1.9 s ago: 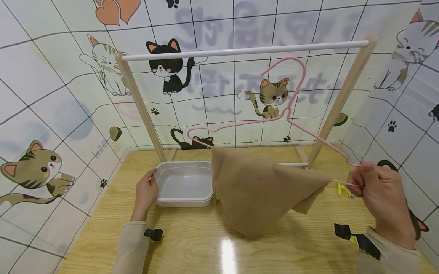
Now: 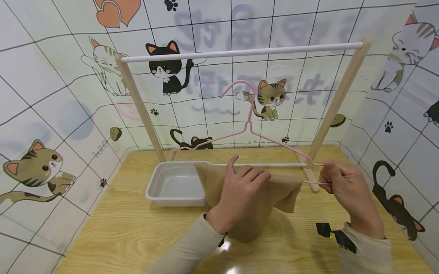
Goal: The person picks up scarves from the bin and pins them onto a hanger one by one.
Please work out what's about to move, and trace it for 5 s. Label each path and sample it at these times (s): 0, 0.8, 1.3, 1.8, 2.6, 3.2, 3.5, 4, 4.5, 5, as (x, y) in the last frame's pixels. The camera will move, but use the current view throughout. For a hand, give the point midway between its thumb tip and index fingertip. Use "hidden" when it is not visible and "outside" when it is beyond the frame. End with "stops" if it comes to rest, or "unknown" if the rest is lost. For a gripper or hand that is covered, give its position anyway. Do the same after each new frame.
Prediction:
pink wire hanger: (248, 130) (239, 141) (243, 134) (242, 134) (239, 135) (235, 134) (238, 133) (245, 131) stops
left hand: (271, 178) (271, 156) (269, 169) (297, 181) (287, 179) (298, 174) (294, 180) (241, 170) (216, 164) (216, 169)
right hand: (331, 175) (322, 181) (326, 177) (324, 176) (322, 176) (317, 177) (318, 175) (325, 175) stops

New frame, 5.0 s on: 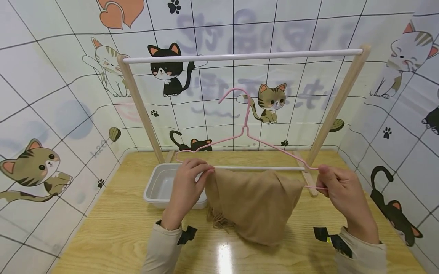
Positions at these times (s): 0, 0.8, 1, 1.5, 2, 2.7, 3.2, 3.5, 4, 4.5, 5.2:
pink wire hanger: (245, 135) (244, 134) (242, 134) (241, 134) (233, 136) (235, 136) (235, 136) (235, 136) (232, 136) (230, 136) (237, 134)
tan fringed scarf: (252, 205) (251, 205) (247, 205) (246, 205) (244, 205) (242, 207) (241, 207) (241, 207) (240, 207) (243, 208) (244, 208)
left hand: (216, 171) (230, 172) (265, 181) (297, 185) (294, 179) (284, 186) (282, 187) (283, 186) (286, 181) (291, 189) (265, 187)
right hand: (324, 179) (324, 179) (321, 178) (320, 178) (313, 179) (314, 178) (315, 178) (315, 177) (310, 178) (308, 178) (316, 177)

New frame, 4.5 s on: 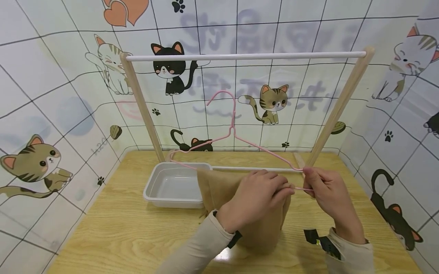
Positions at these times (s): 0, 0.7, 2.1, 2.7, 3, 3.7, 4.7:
pink wire hanger: (232, 135) (238, 134) (238, 136) (238, 135) (237, 136) (241, 135) (245, 135)
left hand: (293, 190) (266, 187) (269, 190) (287, 187) (292, 190) (270, 192) (237, 185)
right hand: (309, 179) (318, 179) (318, 179) (318, 179) (319, 179) (323, 179) (329, 180)

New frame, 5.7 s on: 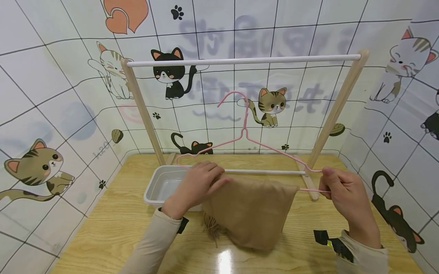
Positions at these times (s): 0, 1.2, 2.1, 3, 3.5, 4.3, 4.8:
tan fringed scarf: (248, 212) (247, 209) (250, 207) (248, 206) (247, 210) (239, 212) (236, 213)
left hand: (229, 178) (156, 145) (147, 139) (203, 148) (203, 167) (187, 170) (188, 170)
right hand: (328, 181) (331, 181) (335, 180) (333, 180) (331, 181) (321, 180) (319, 175)

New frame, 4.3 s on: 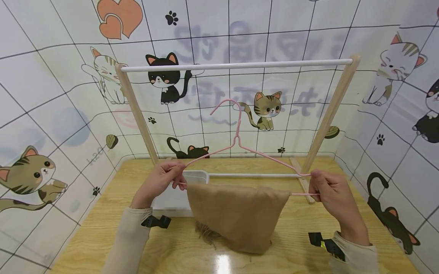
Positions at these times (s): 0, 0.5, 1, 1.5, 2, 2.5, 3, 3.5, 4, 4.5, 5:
pink wire hanger: (237, 145) (234, 146) (229, 143) (225, 141) (224, 141) (225, 141) stops
tan fringed scarf: (236, 217) (233, 218) (228, 216) stops
left hand: (183, 174) (184, 175) (178, 175) (174, 172) stops
right hand: (317, 183) (315, 177) (346, 173) (366, 172) (361, 173) (357, 176) (352, 178) (346, 182) (345, 185) (344, 190) (343, 194)

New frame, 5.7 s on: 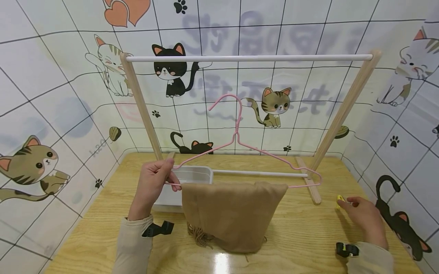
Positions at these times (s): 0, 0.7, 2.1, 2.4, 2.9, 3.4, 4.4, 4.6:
yellow clothespin: (340, 199) (341, 203) (345, 200) (346, 199) (350, 197) (354, 184) (349, 164) (350, 162)
right hand: (348, 200) (349, 207) (358, 200) (358, 199) (359, 196) (362, 182) (360, 164) (360, 163)

